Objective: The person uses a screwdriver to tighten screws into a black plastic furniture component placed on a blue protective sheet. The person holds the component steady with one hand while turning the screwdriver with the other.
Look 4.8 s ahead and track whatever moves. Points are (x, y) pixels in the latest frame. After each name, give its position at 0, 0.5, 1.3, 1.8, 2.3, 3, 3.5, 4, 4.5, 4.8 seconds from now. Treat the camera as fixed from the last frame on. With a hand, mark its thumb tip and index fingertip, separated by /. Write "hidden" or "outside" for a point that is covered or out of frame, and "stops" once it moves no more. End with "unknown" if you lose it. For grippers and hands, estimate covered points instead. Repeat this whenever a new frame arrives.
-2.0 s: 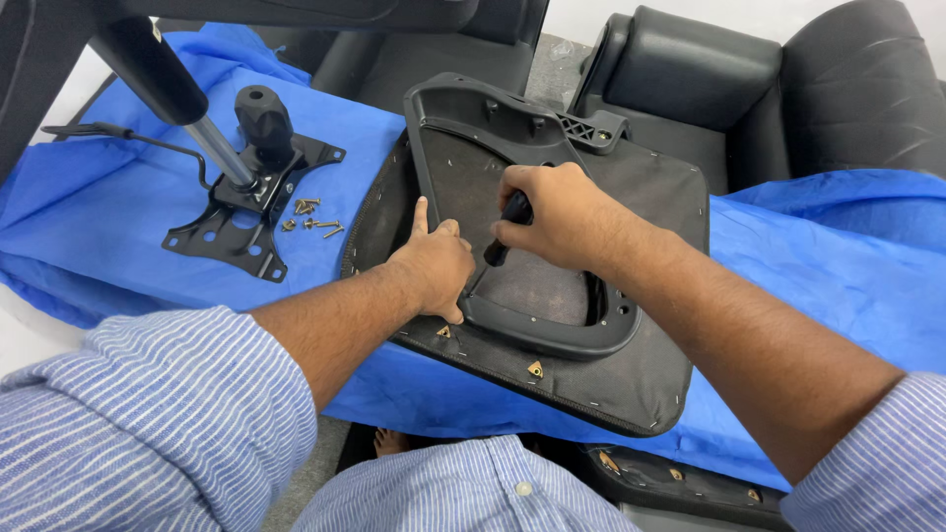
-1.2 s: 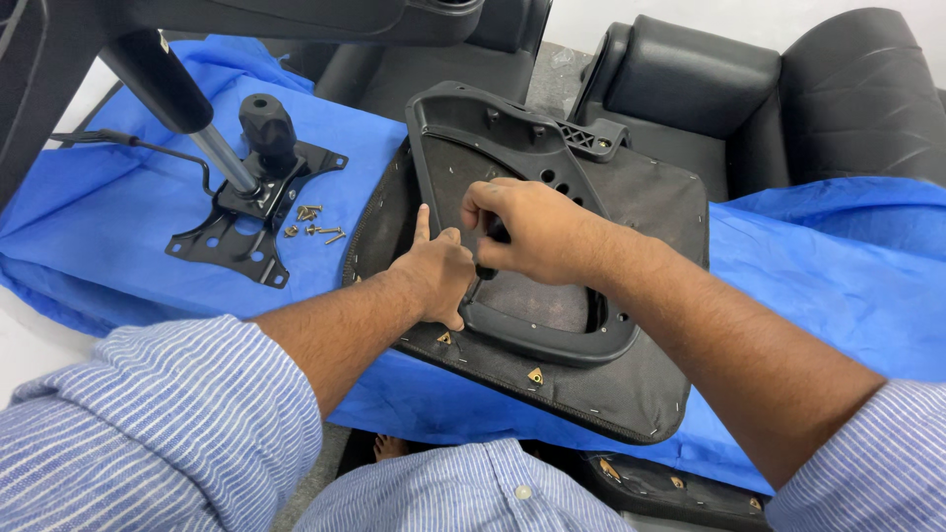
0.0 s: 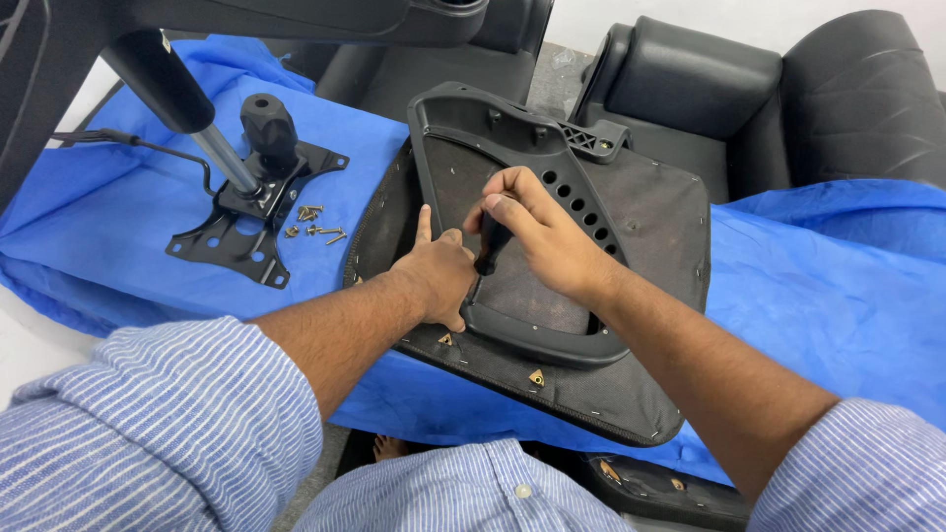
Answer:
right hand: (495, 197)/(485, 202) (505, 198)/(474, 209) (498, 191)/(472, 222) (506, 193)/(495, 218) (486, 210)/(488, 233) (507, 277)/(500, 254) (502, 242)/(515, 223) (492, 232)/(484, 208) (478, 227)/(484, 204) (482, 204)/(487, 207)

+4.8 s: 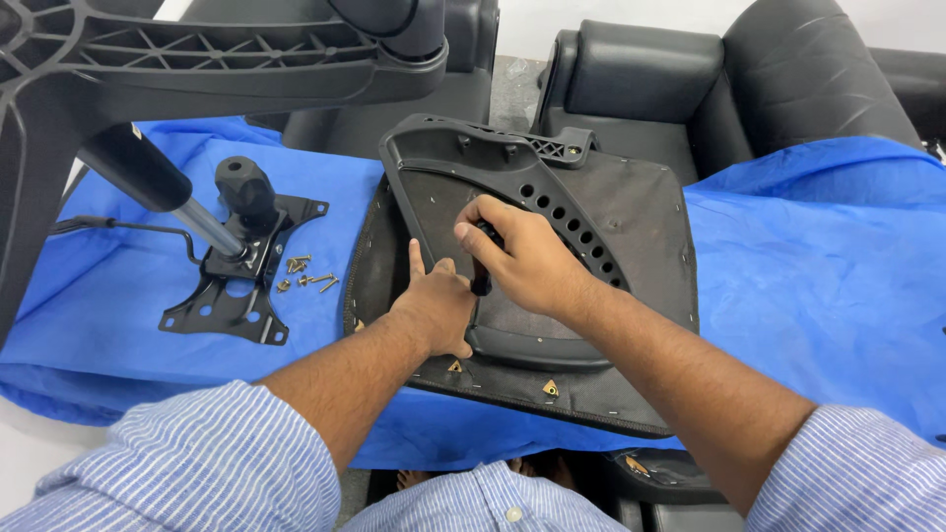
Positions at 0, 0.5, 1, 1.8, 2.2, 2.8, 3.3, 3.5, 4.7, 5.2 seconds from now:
right hand: (462, 233)/(468, 235) (461, 223)/(474, 210) (462, 240)/(472, 221) (475, 247)/(478, 228) (471, 247)/(475, 230) (466, 255)/(467, 233) (471, 251)/(472, 234) (474, 249)/(475, 233) (466, 249)/(474, 224) (459, 251)/(464, 220)

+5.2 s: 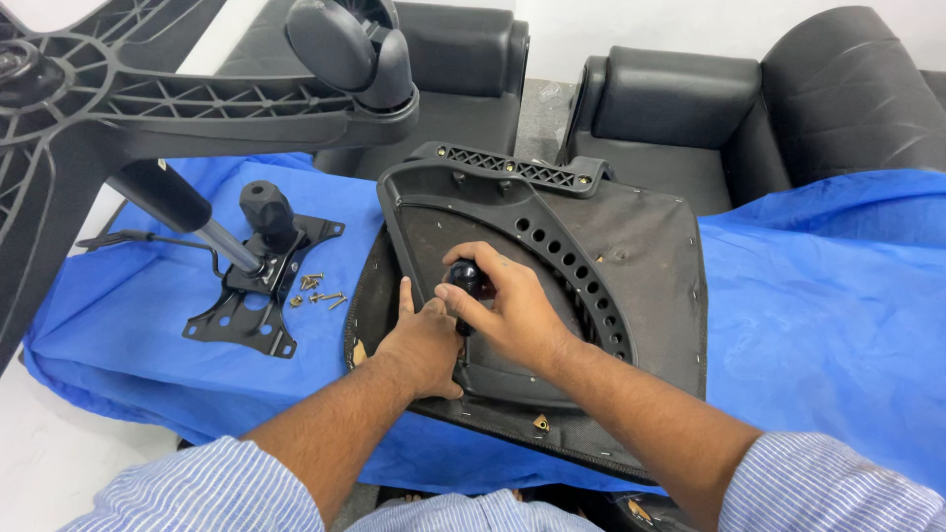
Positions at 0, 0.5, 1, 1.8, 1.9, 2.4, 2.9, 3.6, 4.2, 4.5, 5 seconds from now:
black-handled screwdriver: (464, 316) (449, 322) (434, 331) (421, 331) (424, 329) (428, 321) (437, 316) (450, 308) (454, 307) stops
left hand: (455, 397)/(441, 352) (432, 401)/(432, 353) (404, 399)/(414, 361) (398, 411)/(397, 375) (395, 412)/(397, 372) (401, 396)/(402, 366) (430, 386)/(424, 345) (442, 387)/(431, 340) (446, 387)/(437, 336) (446, 388)/(440, 328) (443, 387)/(437, 338)
right hand: (439, 295)/(447, 263) (442, 291)/(442, 272) (440, 295)/(440, 277) (422, 296)/(420, 281) (427, 294)/(425, 280) (419, 287)/(426, 267) (438, 299)/(425, 257) (460, 238)/(445, 263) (458, 241)/(451, 263) (466, 236)/(445, 267) (457, 254)/(448, 274)

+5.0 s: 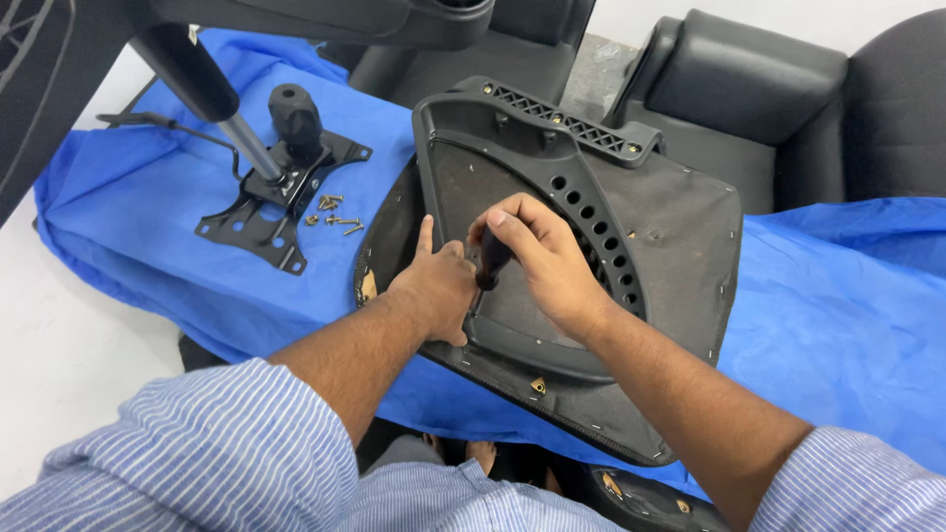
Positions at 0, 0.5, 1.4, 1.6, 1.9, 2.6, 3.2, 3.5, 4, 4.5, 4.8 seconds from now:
right hand: (498, 214)/(484, 233) (489, 219)/(487, 245) (501, 270)/(505, 262) (514, 280)/(507, 266) (492, 260)/(512, 263) (492, 272)/(489, 254) (492, 277)/(489, 256) (493, 273)/(491, 254) (492, 274)/(490, 254) (494, 277)/(496, 256) (498, 275)/(498, 255)

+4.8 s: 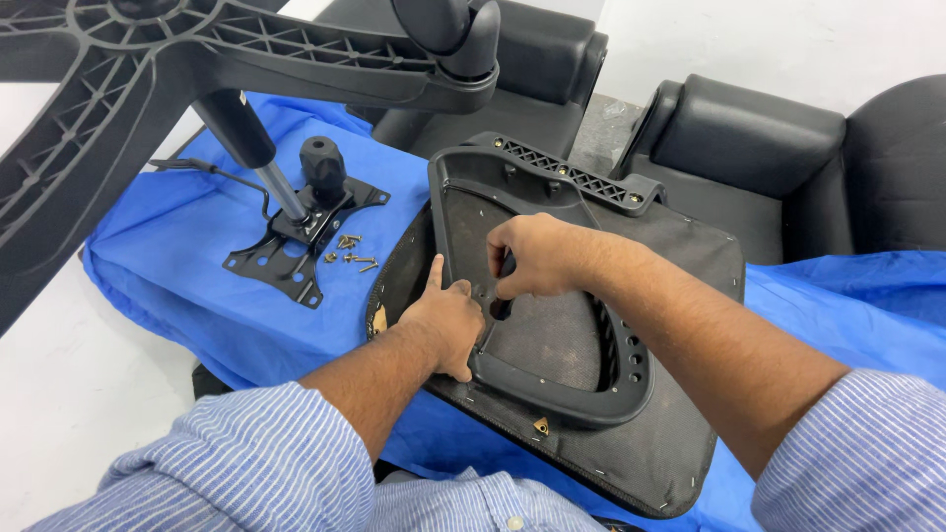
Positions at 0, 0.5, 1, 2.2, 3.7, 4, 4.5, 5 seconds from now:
right hand: (507, 298)/(507, 278) (506, 295)/(506, 275) (499, 274)/(509, 271) (492, 276)/(494, 247) (509, 240)/(481, 256) (511, 231)/(489, 254) (502, 237)/(480, 259) (492, 241)/(480, 260)

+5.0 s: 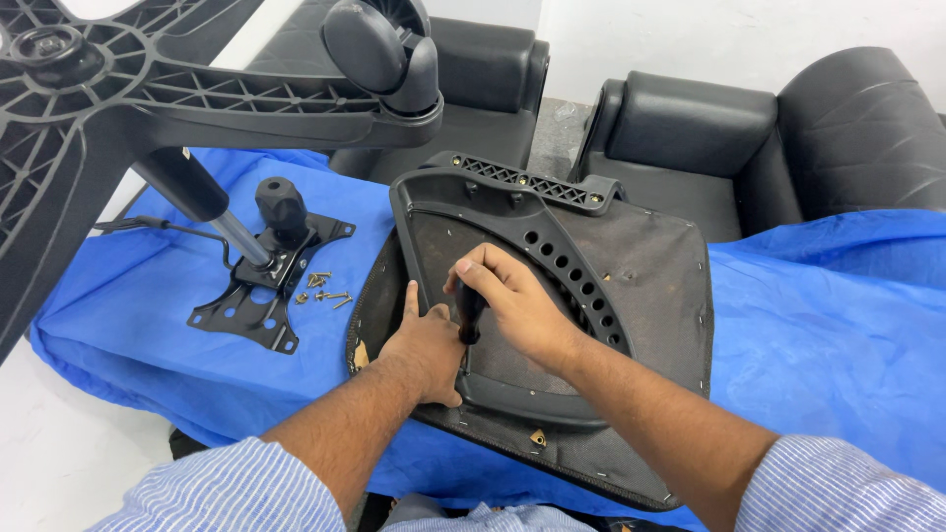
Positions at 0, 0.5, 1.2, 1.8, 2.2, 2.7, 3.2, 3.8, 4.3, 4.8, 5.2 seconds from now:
left hand: (452, 406)/(452, 344) (452, 406)/(441, 360) (454, 406)/(449, 354) (452, 403)/(445, 357) (453, 403)/(444, 347) (451, 403)/(441, 353) (452, 403)/(445, 350) (450, 403)/(449, 343) (452, 402)/(441, 348) (449, 401)/(442, 354) (451, 399)/(436, 354)
right hand: (463, 264)/(454, 283) (469, 263)/(461, 279) (465, 267)/(455, 287) (475, 263)/(467, 276) (463, 265)/(448, 283) (476, 259)/(460, 286) (476, 260)/(457, 281) (467, 266)/(458, 276) (492, 253)/(472, 272) (483, 261)/(475, 259) (485, 253)/(489, 262)

